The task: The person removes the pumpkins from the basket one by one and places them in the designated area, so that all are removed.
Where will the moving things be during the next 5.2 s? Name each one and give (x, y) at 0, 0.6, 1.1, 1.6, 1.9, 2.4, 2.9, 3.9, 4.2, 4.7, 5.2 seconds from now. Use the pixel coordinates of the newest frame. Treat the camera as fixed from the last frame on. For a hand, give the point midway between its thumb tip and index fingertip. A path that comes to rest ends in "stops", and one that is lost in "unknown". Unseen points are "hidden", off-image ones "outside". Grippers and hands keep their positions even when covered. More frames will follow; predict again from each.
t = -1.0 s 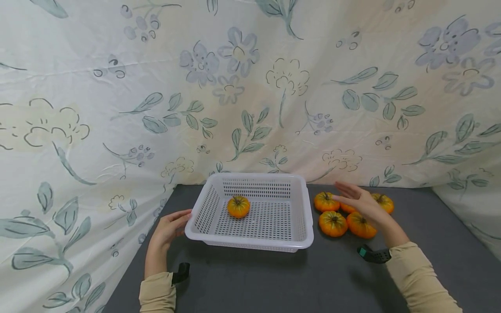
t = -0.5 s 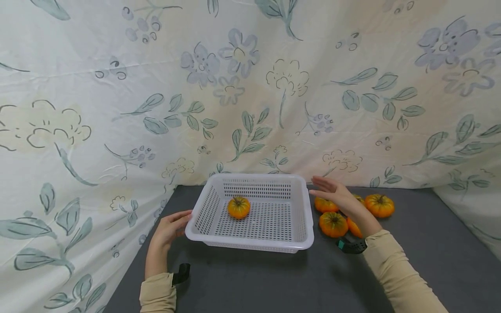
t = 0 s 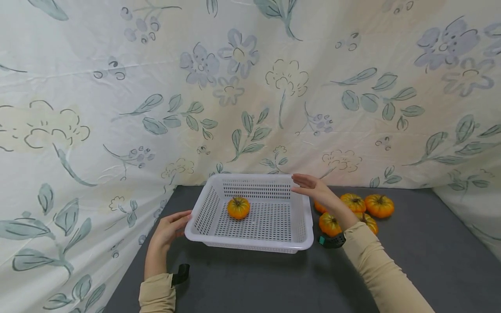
small orange pumpkin: (239, 208) (239, 208) (239, 208) (239, 208) (239, 208) (239, 208) (238, 208) (236, 217) (235, 219) (231, 223) (230, 227)
right hand: (296, 182) (277, 183) (266, 188) (257, 190) (249, 194) (242, 200) (240, 203) (239, 211) (238, 213) (237, 217) (234, 222)

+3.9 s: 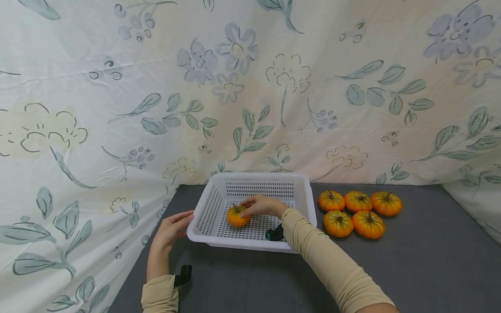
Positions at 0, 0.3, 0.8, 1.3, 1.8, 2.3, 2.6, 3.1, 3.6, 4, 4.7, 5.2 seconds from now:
small orange pumpkin: (239, 217) (238, 219) (233, 223) (232, 227) (232, 229) (232, 229) (232, 227) (236, 220) (244, 214) (253, 209) (278, 202) (310, 196)
right hand: (241, 211) (240, 213) (240, 217) (236, 222) (234, 226) (235, 225) (235, 222) (241, 216) (250, 210) (259, 205) (287, 199) (321, 194)

